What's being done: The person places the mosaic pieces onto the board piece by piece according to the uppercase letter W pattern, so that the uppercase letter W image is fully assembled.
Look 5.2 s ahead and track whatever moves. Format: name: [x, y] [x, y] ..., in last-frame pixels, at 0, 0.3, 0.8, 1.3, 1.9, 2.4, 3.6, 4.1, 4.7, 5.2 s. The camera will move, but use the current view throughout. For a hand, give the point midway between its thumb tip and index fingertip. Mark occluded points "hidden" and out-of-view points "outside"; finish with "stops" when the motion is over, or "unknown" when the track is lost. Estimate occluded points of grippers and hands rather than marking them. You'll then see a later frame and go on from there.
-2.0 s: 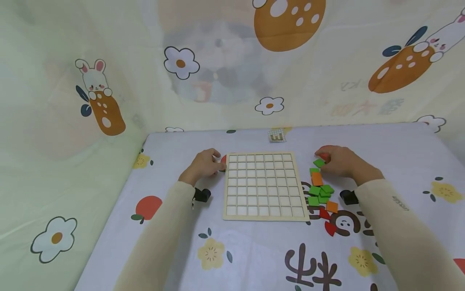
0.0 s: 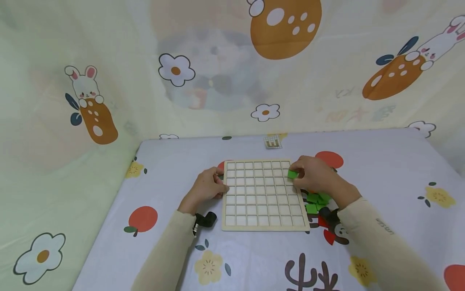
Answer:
green square tile: [293, 175] [285, 178] [280, 180] stops
right hand: [298, 176] [290, 176] [287, 180] [287, 181] [286, 181] [285, 180] [310, 181] [318, 186] stops

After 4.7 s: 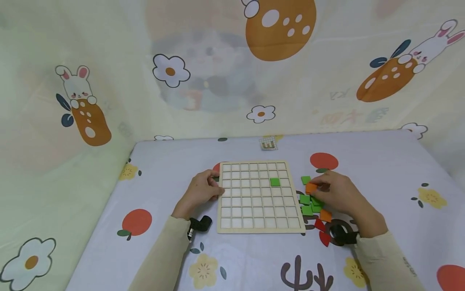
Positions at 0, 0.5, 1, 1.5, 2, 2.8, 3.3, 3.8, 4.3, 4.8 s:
orange square tile: [311, 188] [309, 191] [305, 192] [304, 191] [306, 193] [309, 192] [300, 190] [295, 191] [286, 190] [279, 190]
right hand: [314, 188] [314, 187] [311, 190] [310, 188] [307, 194] [312, 189] [304, 189] [300, 191] [292, 190] [285, 191]

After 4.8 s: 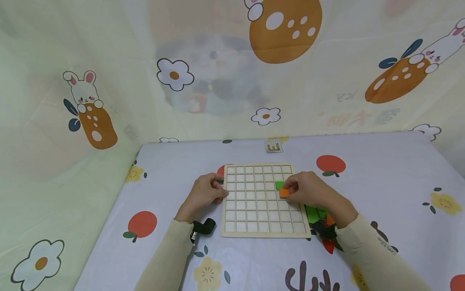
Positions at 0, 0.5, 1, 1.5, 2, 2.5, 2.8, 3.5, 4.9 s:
right hand: [290, 194] [289, 196] [288, 195] [288, 195] [288, 195] [301, 188] [317, 192] [332, 204] [326, 201]

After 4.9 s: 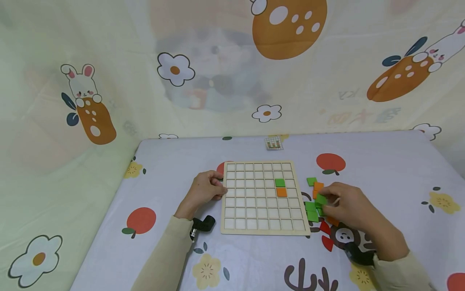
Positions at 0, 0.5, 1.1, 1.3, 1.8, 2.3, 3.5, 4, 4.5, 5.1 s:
green square tile: [321, 200] [308, 199] [294, 199] [292, 199] [286, 200] stops
right hand: [325, 200] [311, 199] [298, 200] [296, 201] [293, 200] [292, 201] [292, 201] [292, 201] [289, 202] [302, 200]

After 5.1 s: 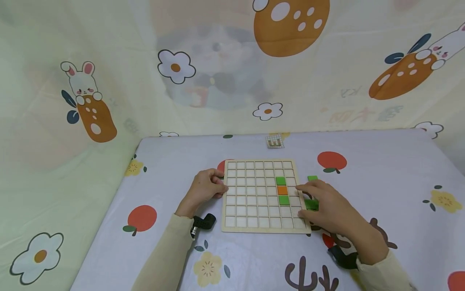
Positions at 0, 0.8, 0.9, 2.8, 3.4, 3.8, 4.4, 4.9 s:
red quarter-circle tile: [325, 226] [325, 226] [325, 226] [315, 223] [314, 222] [314, 218] [315, 217] [309, 216]
right hand: [302, 199] [330, 215] [330, 218] [318, 226] [316, 218] [315, 217] [315, 217] [310, 216]

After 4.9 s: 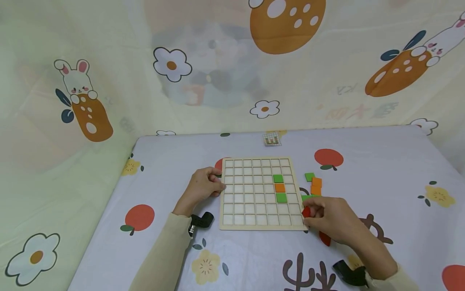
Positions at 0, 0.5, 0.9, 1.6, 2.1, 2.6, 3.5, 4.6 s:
red quarter-circle tile: [307, 213] [308, 214] [299, 209] [288, 208] [287, 209] [285, 208] stops
right hand: [307, 213] [310, 215] [301, 210] [290, 208] [290, 209] [287, 209] [287, 209] [336, 211]

